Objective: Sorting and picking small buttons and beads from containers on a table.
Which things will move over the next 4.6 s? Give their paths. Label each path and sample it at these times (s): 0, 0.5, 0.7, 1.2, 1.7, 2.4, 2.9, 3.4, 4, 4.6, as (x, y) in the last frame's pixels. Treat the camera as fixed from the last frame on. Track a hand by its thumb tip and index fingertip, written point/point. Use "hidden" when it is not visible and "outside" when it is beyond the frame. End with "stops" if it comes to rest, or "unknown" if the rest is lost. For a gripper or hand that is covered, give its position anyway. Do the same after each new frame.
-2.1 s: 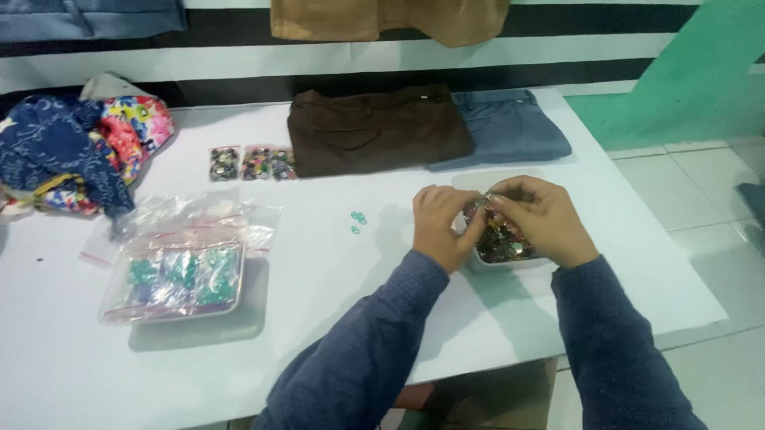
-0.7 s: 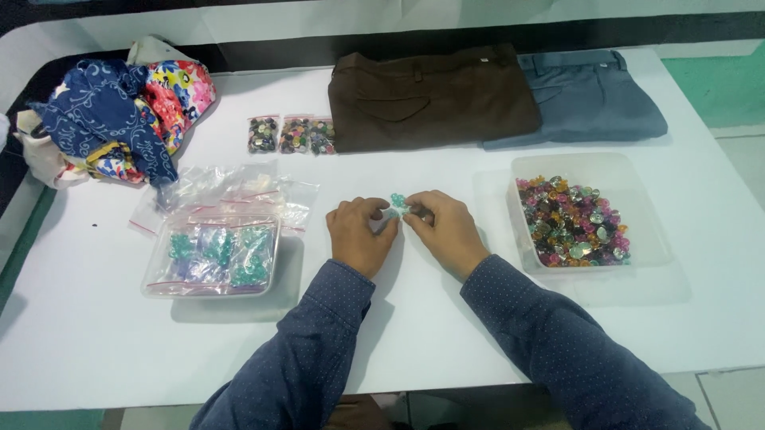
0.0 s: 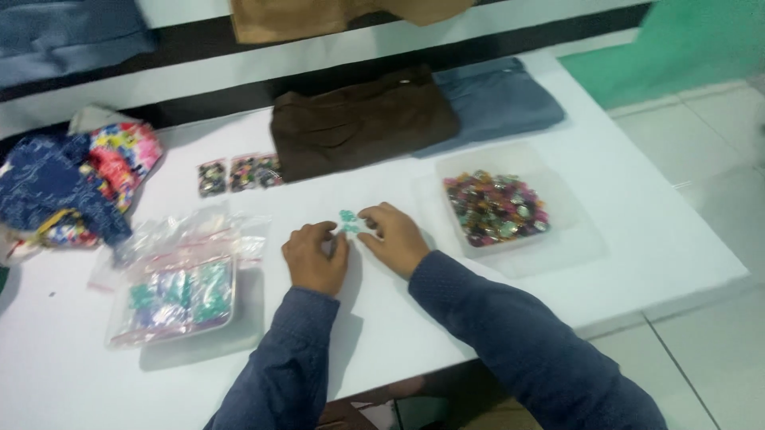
left hand: (342, 239)/(335, 231) (427, 237)/(441, 221) (487, 219)/(495, 207) (505, 184)/(505, 182) (460, 196)/(473, 198) (456, 192)/(476, 182) (454, 192)/(475, 186) (479, 184)/(481, 174) (473, 173)/(473, 169) (476, 187)/(477, 190)
right hand: (360, 235)/(358, 216) (471, 224)/(458, 213) (546, 193)/(531, 188) (539, 205)/(527, 210) (513, 214)/(498, 213) (492, 205)/(480, 195) (512, 185)/(503, 177) (483, 172)/(473, 159) (509, 193)/(508, 194) (485, 224)/(485, 230)

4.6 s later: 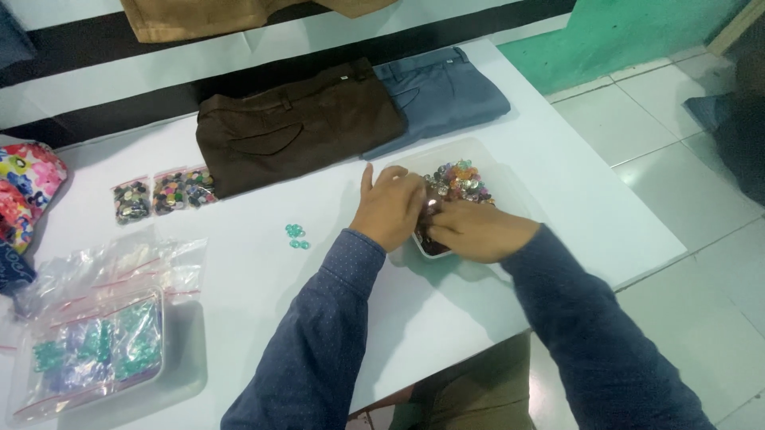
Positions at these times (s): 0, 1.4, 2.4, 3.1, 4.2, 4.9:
left hand: (422, 194)/(424, 196) (431, 216)/(428, 215) (434, 228)/(430, 229) (435, 201)/(443, 195) (279, 272)/(277, 264) (286, 264)/(286, 254)
right hand: (433, 236)/(434, 239) (479, 221)/(465, 226) (447, 211)/(438, 200) (466, 193)/(450, 187) (304, 276)/(297, 266) (292, 261)/(289, 251)

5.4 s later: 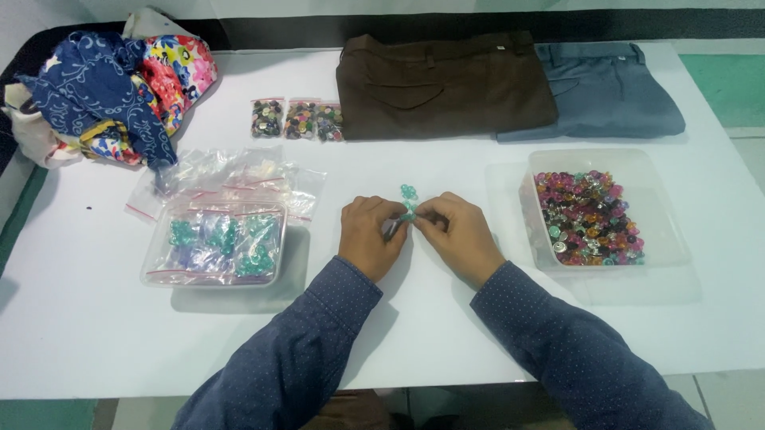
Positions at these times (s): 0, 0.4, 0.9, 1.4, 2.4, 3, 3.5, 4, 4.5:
small clear zip bag with red seal: hidden hidden hidden hidden hidden hidden (424, 168) (395, 154) (405, 183)
left hand: (403, 224)/(405, 213) (392, 218)/(396, 196) (392, 225)/(401, 205) (391, 223)/(400, 200) (346, 233)/(329, 218) (353, 233)/(349, 230) (406, 166)/(408, 161) (412, 171)/(403, 173) (399, 180)/(402, 173)
right hand: (418, 222)/(414, 215) (425, 218)/(420, 207) (426, 217)/(419, 204) (425, 215)/(418, 200) (354, 218)/(329, 190) (365, 245)/(340, 219) (440, 153)/(435, 150) (416, 180)/(409, 164) (403, 195)/(405, 169)

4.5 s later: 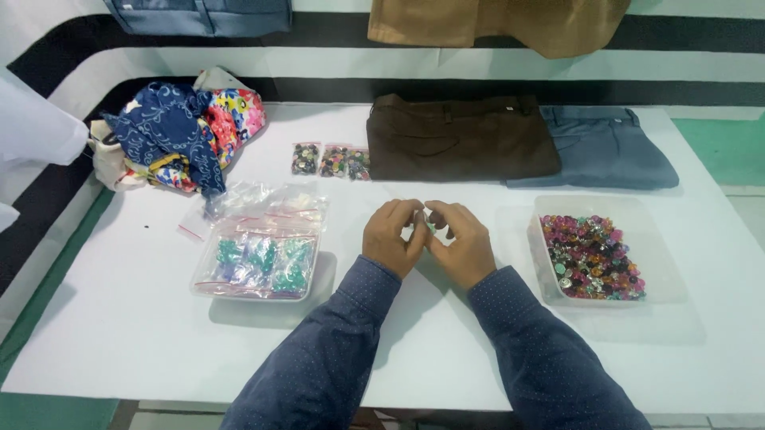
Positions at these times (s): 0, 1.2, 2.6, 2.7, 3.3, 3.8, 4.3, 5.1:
small clear zip bag with red seal: (424, 219) (431, 221) (402, 215) (406, 218) (397, 213) (398, 212) (400, 215) (405, 217)
left hand: (419, 216)/(423, 210) (433, 234)/(432, 198) (415, 217)/(404, 188) (418, 220)/(407, 191) (410, 215)/(396, 187) (412, 214)/(398, 187) (416, 215)/(402, 189) (422, 220)/(407, 193)
right hand: (422, 229)/(425, 206) (434, 218)/(431, 213) (436, 210)/(429, 204) (435, 201)/(430, 195) (414, 227)/(413, 213) (423, 199)/(423, 189) (425, 223)/(423, 207) (437, 222)/(426, 211)

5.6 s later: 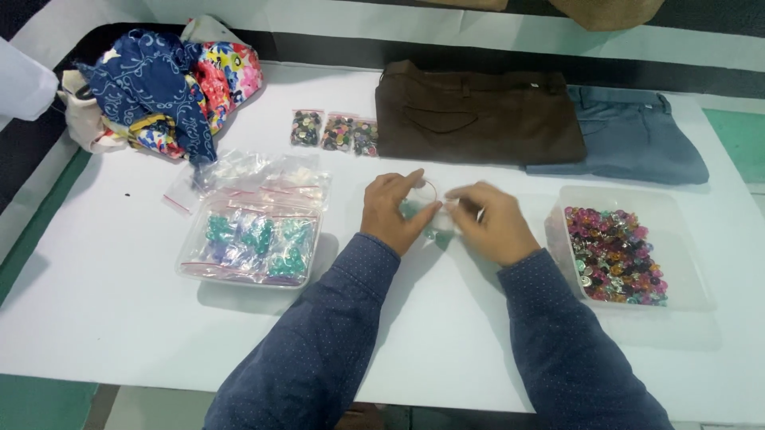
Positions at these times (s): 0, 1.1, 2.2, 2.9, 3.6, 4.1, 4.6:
small clear zip bag with red seal: (420, 201) (441, 207) (426, 208) (441, 219) (448, 240) (375, 261) (217, 229)
bunch of teal buttons: (412, 211) (432, 221) (432, 216) (442, 236) (445, 266) (358, 287) (201, 248)
left hand: (436, 203)/(423, 172) (457, 221)/(449, 182) (401, 202)/(399, 197) (424, 209)/(420, 207) (443, 258)/(438, 235) (364, 286)/(358, 262) (196, 246)/(177, 239)
right hand: (452, 205)/(446, 194) (457, 207)/(453, 188) (446, 195)/(442, 192) (442, 215)/(449, 165) (454, 226)/(451, 220) (395, 251)/(391, 247) (218, 223)/(217, 209)

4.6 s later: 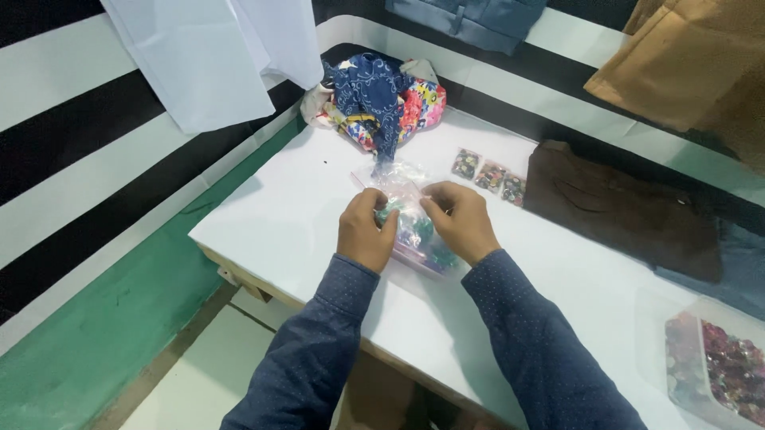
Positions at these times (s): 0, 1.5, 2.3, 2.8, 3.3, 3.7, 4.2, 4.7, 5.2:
small clear zip bag with red seal: (400, 208) (386, 218) stops
left hand: (393, 213)/(384, 202) (540, 282)/(540, 271) (667, 317)/(680, 278) (743, 384)/(761, 343) (729, 366)/(746, 328) (723, 359)/(738, 326) (725, 354)/(737, 327) (741, 353)/(748, 335) (760, 391)/(731, 370)
right hand: (422, 202)/(422, 192) (562, 274)/(563, 263) (687, 311)/(684, 294) outside/(746, 394) (746, 378)/(715, 360) outside outside outside/(741, 365) (764, 394)/(737, 380)

